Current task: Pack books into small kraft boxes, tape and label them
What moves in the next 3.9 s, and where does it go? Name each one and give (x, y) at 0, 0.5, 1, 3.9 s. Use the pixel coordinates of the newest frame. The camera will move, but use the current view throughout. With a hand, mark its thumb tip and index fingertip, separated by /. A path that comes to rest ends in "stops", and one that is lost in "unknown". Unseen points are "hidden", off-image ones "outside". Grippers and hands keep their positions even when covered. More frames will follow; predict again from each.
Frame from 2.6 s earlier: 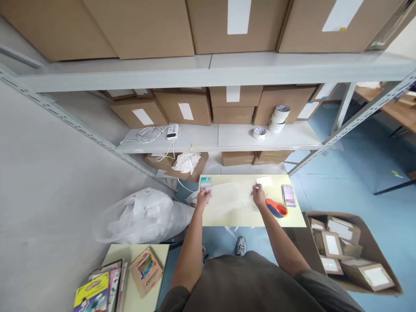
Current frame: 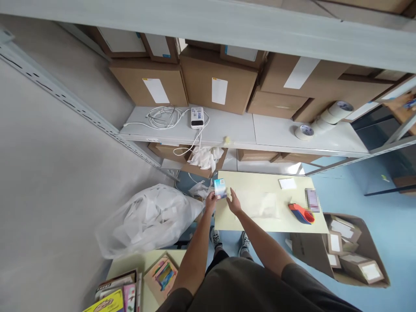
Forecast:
translucent white foam wrapping sheet: (255, 205) (255, 205) (257, 202) (229, 187)
small blue book: (220, 188) (248, 204) (247, 201) (229, 187)
right hand: (227, 198)/(229, 188) (251, 207)/(252, 205) (246, 213)/(244, 206) (238, 188)/(233, 189)

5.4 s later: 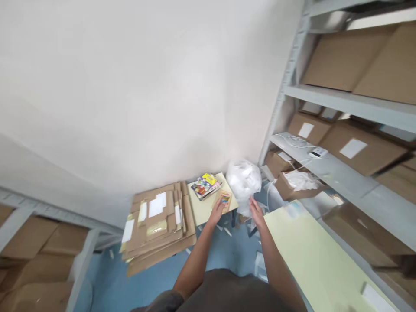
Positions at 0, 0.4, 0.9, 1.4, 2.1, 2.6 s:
small kraft box: (156, 215) (156, 215) (156, 218) (145, 226) (165, 207) (255, 200)
right hand: (249, 203)/(248, 197) (191, 211)/(194, 203) (170, 231)/(170, 222) (162, 231)/(165, 221) (186, 207)/(187, 200) (273, 216)/(273, 209)

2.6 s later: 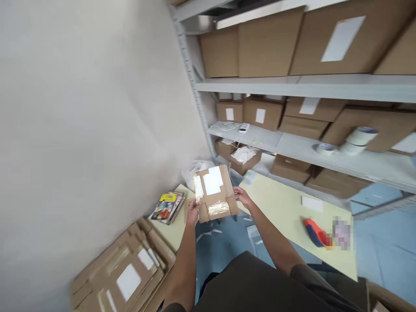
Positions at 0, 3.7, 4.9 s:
small kraft box: (215, 192) (271, 183) (270, 186)
left hand: (201, 202)/(199, 199) (267, 177)/(265, 178) (262, 183)/(263, 183)
right hand: (233, 196)/(232, 190) (280, 196)/(284, 191) unknown

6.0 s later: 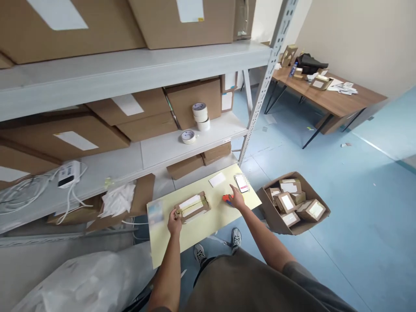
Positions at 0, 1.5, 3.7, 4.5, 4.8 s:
orange and blue tape dispenser: (229, 199) (197, 210) (202, 204) stops
left hand: (180, 215)/(177, 209) (178, 208)/(181, 207) (180, 214)/(176, 214) (188, 219)/(191, 202) (188, 212)/(183, 205)
right hand: (230, 196)/(228, 186) (198, 216)/(198, 209) (202, 208)/(206, 202) (204, 206)/(211, 201) (202, 207)/(207, 201)

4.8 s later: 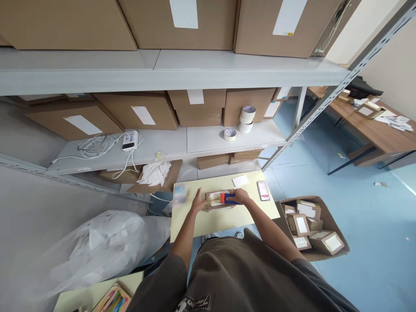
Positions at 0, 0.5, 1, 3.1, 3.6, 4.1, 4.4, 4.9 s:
small kraft box: (218, 200) (221, 200) (221, 200) (216, 197) (216, 192) (219, 195) stops
orange and blue tape dispenser: (229, 198) (229, 198) (255, 197) (256, 204) stops
left hand: (211, 200)/(206, 193) (208, 198)/(209, 201) (207, 196)/(208, 199) (205, 198)/(204, 195) (205, 197)/(198, 188) (211, 202)/(206, 192) (210, 202)/(211, 198) (213, 204)/(212, 199)
right hand: (227, 200)/(232, 196) (227, 199)/(232, 196) (253, 198)/(260, 197) (228, 193)/(227, 193) (228, 197)/(232, 188) (227, 202)/(231, 192) (231, 192)/(232, 189) (231, 199)/(226, 193)

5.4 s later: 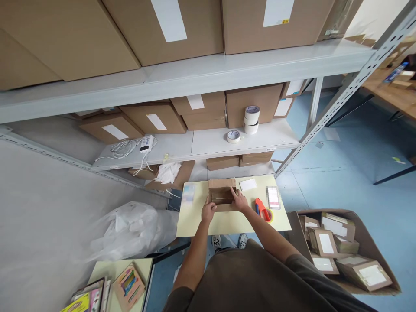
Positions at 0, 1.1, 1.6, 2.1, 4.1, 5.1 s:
translucent white foam wrapping sheet: (188, 193) (188, 193) (189, 194) (184, 192) (218, 198) hidden
small blue book: (188, 193) (188, 193) (189, 194) (184, 192) (218, 198) hidden
left hand: (215, 207)/(216, 206) (205, 204)/(203, 197) (186, 200)/(185, 195) (179, 197)/(179, 193) (209, 204)/(210, 202) (203, 194)/(203, 196)
right hand: (234, 202)/(231, 187) (211, 196)/(212, 186) (191, 202)/(195, 193) (182, 196)/(188, 190) (228, 198)/(231, 193) (225, 205)/(232, 192)

